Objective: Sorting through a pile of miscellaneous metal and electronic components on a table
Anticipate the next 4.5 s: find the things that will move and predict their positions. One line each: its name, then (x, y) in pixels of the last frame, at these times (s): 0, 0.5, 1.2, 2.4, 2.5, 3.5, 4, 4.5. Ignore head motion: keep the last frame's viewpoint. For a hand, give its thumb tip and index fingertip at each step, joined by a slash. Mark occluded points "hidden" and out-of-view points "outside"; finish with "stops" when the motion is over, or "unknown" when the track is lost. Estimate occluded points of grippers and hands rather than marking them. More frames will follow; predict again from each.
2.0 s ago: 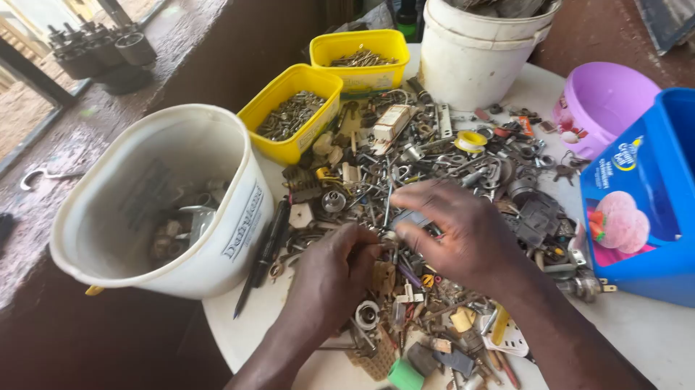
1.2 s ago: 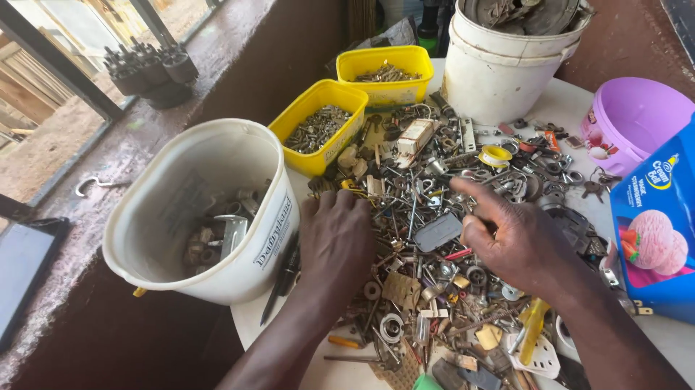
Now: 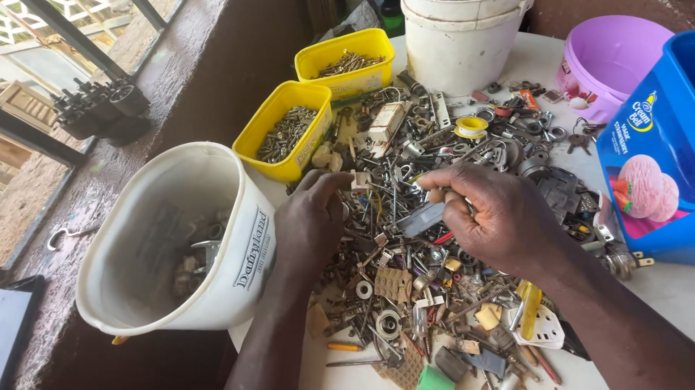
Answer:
left hand: (335, 189)/(353, 177) (362, 206)/(368, 213) (375, 211)/(379, 213) (421, 237)/(434, 202) (410, 235)/(419, 222) (369, 217)/(378, 221) (381, 231)/(394, 241) (378, 229)/(390, 239)
right hand: (456, 200)/(424, 182) (556, 149)/(538, 121) (503, 165)/(466, 167) (407, 171)/(388, 172) (364, 167)/(359, 170) (337, 188)/(332, 167) (346, 180)/(343, 180) (325, 182)/(334, 181)

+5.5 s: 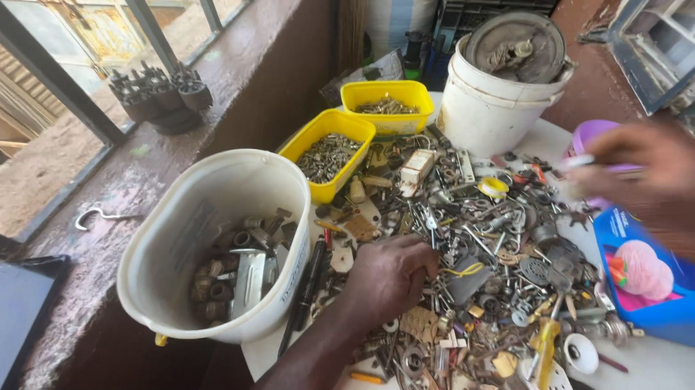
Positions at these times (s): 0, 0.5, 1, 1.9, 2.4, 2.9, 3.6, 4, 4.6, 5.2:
grey rectangular plate: (467, 282) (467, 282) (467, 282) (467, 282) (467, 282) (467, 282) (447, 265) (460, 218) stops
tan perforated board: (418, 323) (418, 323) (418, 323) (418, 323) (418, 323) (418, 323) (415, 320) (412, 305) hidden hidden
left hand: (414, 267)/(430, 279) (412, 263)/(428, 275) (418, 263)/(433, 276) (411, 269)/(426, 278) (412, 254)/(426, 264) (406, 294)/(422, 285) outside/(406, 331) (414, 363)/(392, 306) (390, 379)/(402, 323) (409, 318)/(401, 287)

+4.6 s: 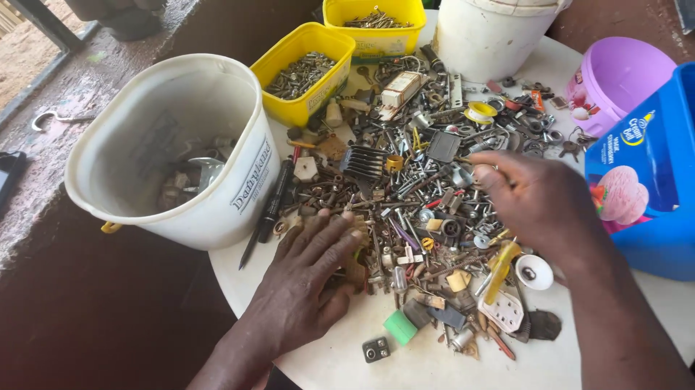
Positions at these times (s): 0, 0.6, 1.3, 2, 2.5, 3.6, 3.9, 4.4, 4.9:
metal cylinder with key ring: hidden hidden hidden hidden hidden (476, 137) (507, 119) (573, 133) (542, 157)
left hand: (346, 286)/(360, 234) (371, 233)/(367, 205) (443, 189)/(435, 191) (389, 137)/(407, 121) (390, 130)/(405, 112) (387, 133)/(410, 122) (386, 132)/(410, 121) (387, 135)/(412, 125) (386, 140)/(412, 126)
right hand: (483, 174)/(471, 157) (451, 217)/(418, 194) (526, 174)/(512, 162) (492, 162)/(481, 152) (407, 190)/(398, 176) (504, 128)/(505, 125) (554, 93)/(541, 100) (609, 83)/(575, 101) (562, 111)/(527, 111)

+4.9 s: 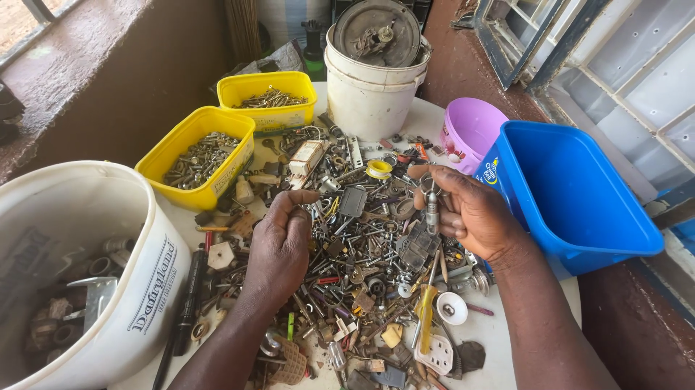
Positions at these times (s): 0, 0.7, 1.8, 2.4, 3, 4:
metal cylinder with key ring: (431, 209) (446, 211) hidden (541, 185) hidden hidden
left hand: (296, 217)/(318, 200) (313, 228)/(327, 214) (411, 223)/(421, 218) (281, 233)/(292, 221) (286, 227)/(297, 215) (284, 230)/(296, 223)
right hand: (435, 172)/(411, 172) (445, 227)/(425, 185) (618, 274)/(607, 267) (562, 221)/(543, 200) (448, 211)/(406, 184) (422, 221)/(419, 215)

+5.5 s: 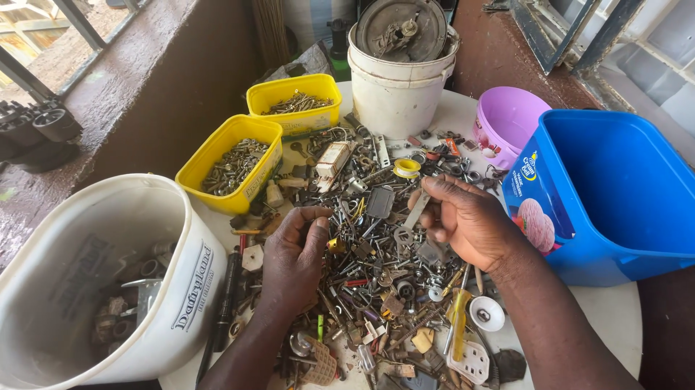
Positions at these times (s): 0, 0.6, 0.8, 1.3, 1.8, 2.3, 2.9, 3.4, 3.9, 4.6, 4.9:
yellow tape spool: (406, 168) (406, 168) (406, 168) (414, 176) (425, 186) (425, 184) (425, 183) (425, 183) (425, 183) (420, 191) (421, 186)
white metal bracket with holes: (381, 151) (381, 151) (381, 151) (381, 151) (384, 177) (403, 194) hidden hidden hidden hidden hidden
dark translucent plastic case: (437, 249) (437, 249) (437, 249) (437, 249) (437, 249) (437, 249) (437, 249) (428, 233) (460, 172) (452, 182) (446, 189)
flat metal strip with ring end: (413, 217) (599, 187) hidden hidden hidden hidden hidden hidden hidden hidden hidden
left hand: (319, 219)/(329, 213) (315, 217)/(325, 215) (310, 215)/(319, 217) (305, 217)/(314, 209) (310, 219)/(318, 210) (314, 215)/(328, 209) (321, 216)/(328, 213) (314, 219)/(322, 210) stops
right hand: (424, 181)/(423, 190) (614, 126)/(630, 137) (616, 129)/(634, 133) (381, 173)/(384, 177) (395, 185)/(393, 177) (420, 187)/(419, 165) (649, 130)/(672, 124) (435, 244)/(416, 222) (456, 190)/(471, 150) (437, 200)/(425, 185) (415, 264)/(410, 226)

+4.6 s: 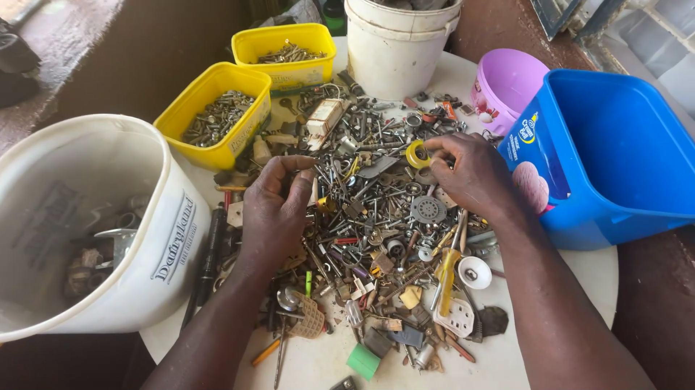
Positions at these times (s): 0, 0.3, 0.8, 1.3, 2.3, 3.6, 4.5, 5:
grey perforated disc: (428, 209) (428, 208) hidden hidden (448, 205) (448, 205) hidden hidden
small brass padlock: hidden hidden hidden hidden (419, 171) (458, 189) (440, 192) (430, 193)
left hand: (304, 176)/(313, 167) (307, 177)/(315, 168) (309, 178)/(319, 169) (307, 177)/(319, 169) (314, 180)/(324, 175) (373, 217)/(359, 213) (338, 201)/(343, 182) (344, 210)/(359, 201)
right hand: (435, 165)/(423, 148) (410, 227)/(405, 189) (403, 187)/(393, 185) (399, 207)/(396, 197) (429, 155)/(422, 159) (459, 184)/(451, 179) (433, 208)/(428, 208) (436, 204)/(411, 187)

